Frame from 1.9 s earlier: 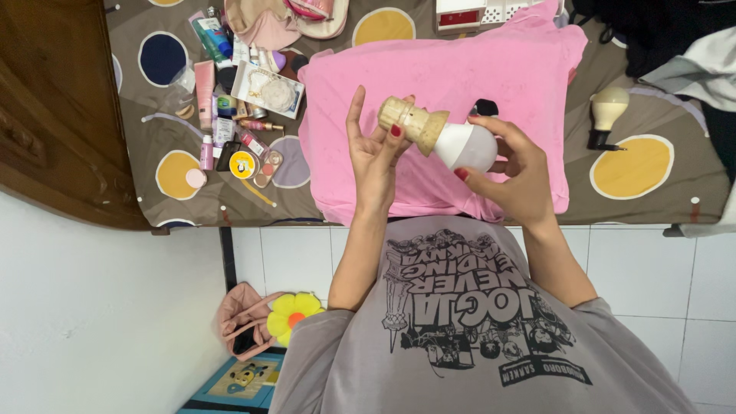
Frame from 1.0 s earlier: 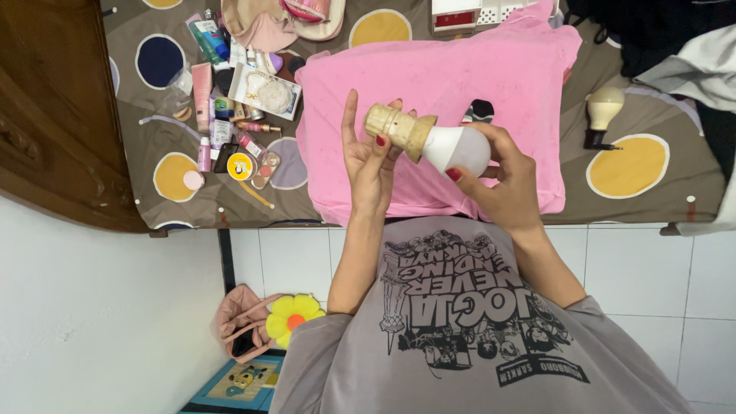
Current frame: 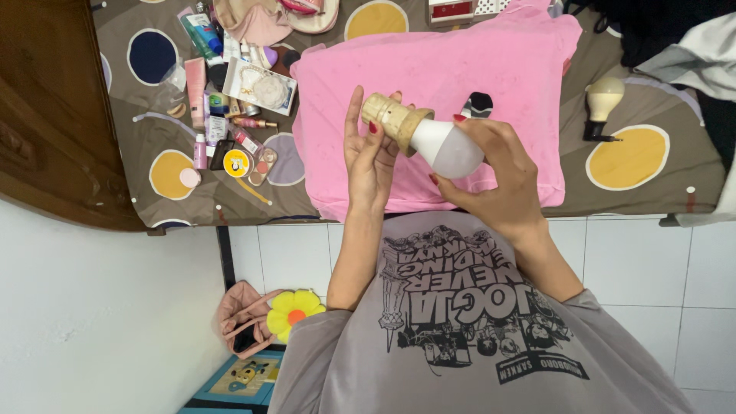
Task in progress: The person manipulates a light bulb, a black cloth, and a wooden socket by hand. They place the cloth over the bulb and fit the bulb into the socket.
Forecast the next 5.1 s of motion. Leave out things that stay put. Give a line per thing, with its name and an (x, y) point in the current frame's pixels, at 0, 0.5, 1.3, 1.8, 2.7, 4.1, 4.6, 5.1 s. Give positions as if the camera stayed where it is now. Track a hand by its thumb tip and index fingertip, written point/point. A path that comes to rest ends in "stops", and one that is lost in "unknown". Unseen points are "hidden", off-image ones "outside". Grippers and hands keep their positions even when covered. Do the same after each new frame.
white light bulb: (445, 147) (434, 147) (457, 135) (460, 138) (464, 133) (478, 126) (475, 97) (426, 114)
beige wooden bulb socket: (396, 120) (386, 120) (402, 134) hidden (519, 134) hidden (362, 107) (373, 123)
left hand: (375, 123)/(360, 89) (367, 117)/(368, 90) (392, 99)/(337, 30) (449, 107)/(377, 13) (460, 116)/(395, 19) (451, 110)/(366, 18) (375, 97)/(295, 33) (393, 113)/(350, 84)
right hand: (440, 176)/(461, 123) (441, 170)/(425, 144) (434, 162)/(487, 110) (450, 164)/(475, 96) (442, 155)/(472, 89) (452, 152)/(486, 92) (457, 135)/(492, 87) (416, 133)/(439, 117)

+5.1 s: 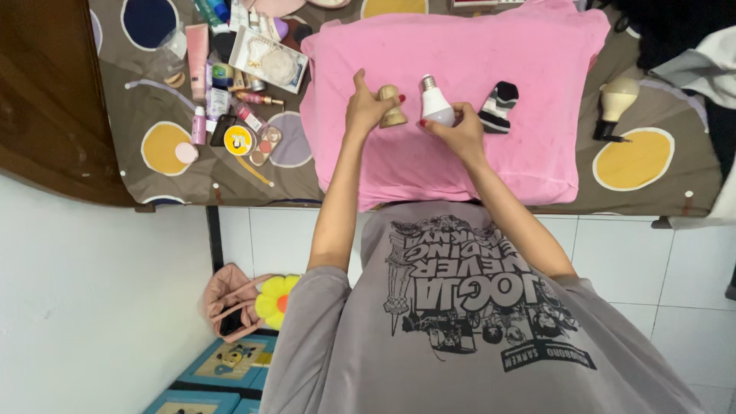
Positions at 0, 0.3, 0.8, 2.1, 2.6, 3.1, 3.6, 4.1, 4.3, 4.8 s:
white light bulb: (435, 103) (434, 107) (435, 108) (480, 99) (439, 111) (435, 107) (427, 105) (416, 107) (428, 109) (421, 120)
black cloth with white stripes: (498, 108) (498, 108) (504, 107) (490, 106) (535, 99) (483, 116) (454, 155) (492, 113) (471, 108) (481, 93)
left hand: (402, 101)/(358, 68) (412, 98)/(378, 71) (380, 93)/(364, 73) (437, 145)/(427, 108) (449, 148)/(387, 94) (437, 142)/(371, 94) (429, 138)/(358, 97) (408, 145)/(400, 94) (431, 150)/(413, 95) (439, 153)/(369, 97)
right hand: (424, 122)/(448, 107) (420, 124)/(451, 111) (483, 126)/(506, 96) (480, 129)/(508, 104) (495, 134)/(505, 112) (465, 144)/(458, 124) (453, 171)/(433, 154) (475, 141)/(470, 105) (466, 146)/(458, 114) (464, 135)/(449, 117)

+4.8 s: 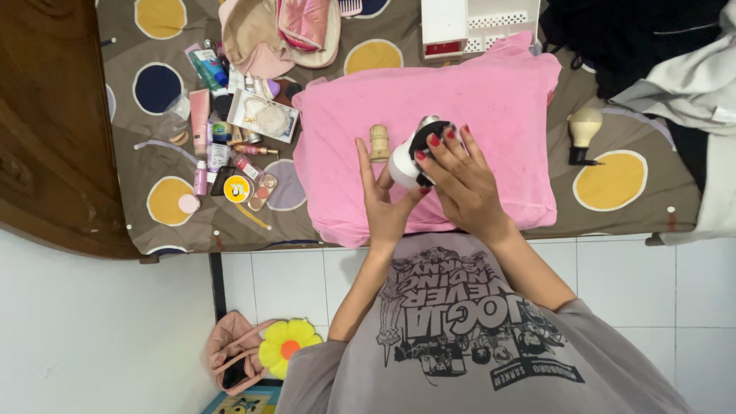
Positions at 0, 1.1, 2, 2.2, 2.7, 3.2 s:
white light bulb: (407, 161) (416, 183) (418, 150) stops
black cloth with white stripes: (428, 143) (445, 209) (433, 178) (434, 176) (464, 161) (485, 179)
left hand: (425, 190)/(360, 144) (411, 205)/(395, 181) (397, 216)/(375, 189) (404, 217)/(383, 187) (450, 219)/(450, 188) (509, 218)/(523, 186)
right hand: (444, 173)/(427, 158) (425, 213)/(428, 179) (413, 168)/(437, 155) (412, 165)/(438, 148) (449, 182)/(454, 167) (519, 220)/(534, 203)

